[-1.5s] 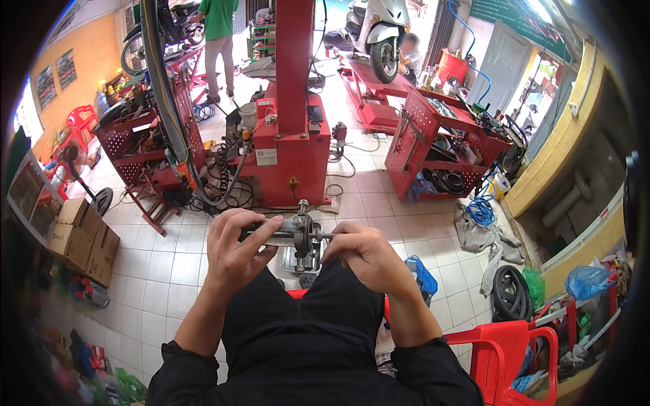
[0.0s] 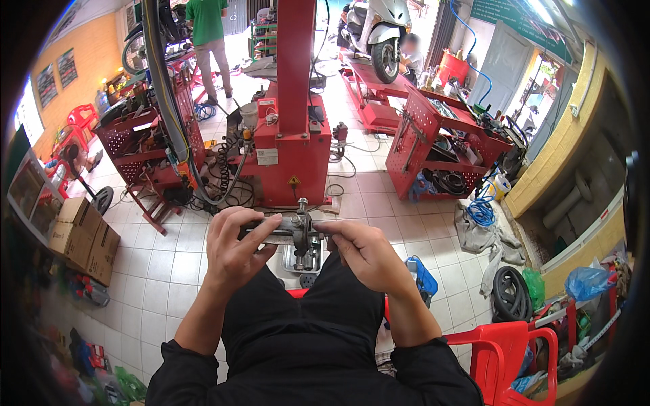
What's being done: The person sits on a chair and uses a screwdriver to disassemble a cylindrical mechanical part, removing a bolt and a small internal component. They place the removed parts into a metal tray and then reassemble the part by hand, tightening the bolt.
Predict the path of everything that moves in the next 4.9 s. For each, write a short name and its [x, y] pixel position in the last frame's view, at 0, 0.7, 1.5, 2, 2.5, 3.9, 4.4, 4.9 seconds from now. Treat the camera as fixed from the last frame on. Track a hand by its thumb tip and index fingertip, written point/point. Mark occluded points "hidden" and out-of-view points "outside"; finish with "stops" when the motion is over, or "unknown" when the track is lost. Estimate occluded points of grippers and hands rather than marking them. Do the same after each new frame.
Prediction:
right hand: [340, 244]/[324, 232] [344, 239]/[329, 224] [345, 245]/[323, 232] [344, 243]/[324, 231] [345, 230]/[331, 211] [346, 238]/[325, 234] [347, 240]/[327, 228] [348, 240]/[330, 233]

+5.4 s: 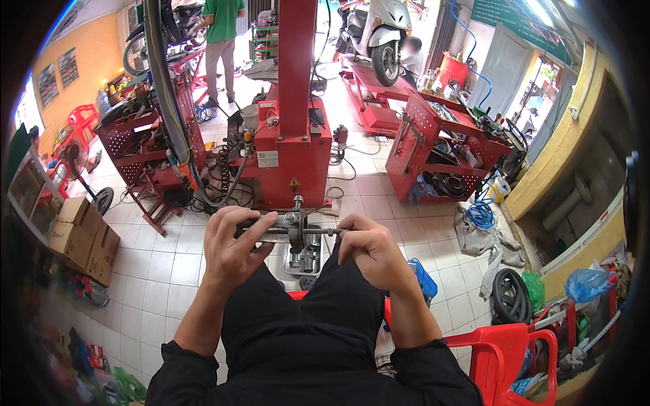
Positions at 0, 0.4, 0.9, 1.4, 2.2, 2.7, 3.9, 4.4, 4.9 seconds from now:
right hand: [347, 239]/[328, 238] [348, 240]/[329, 235] [349, 247]/[331, 241] [345, 237]/[330, 228] [338, 242]/[331, 224] [333, 253]/[329, 240] [360, 225]/[358, 188] [343, 232]/[339, 223] [346, 232]/[345, 223]

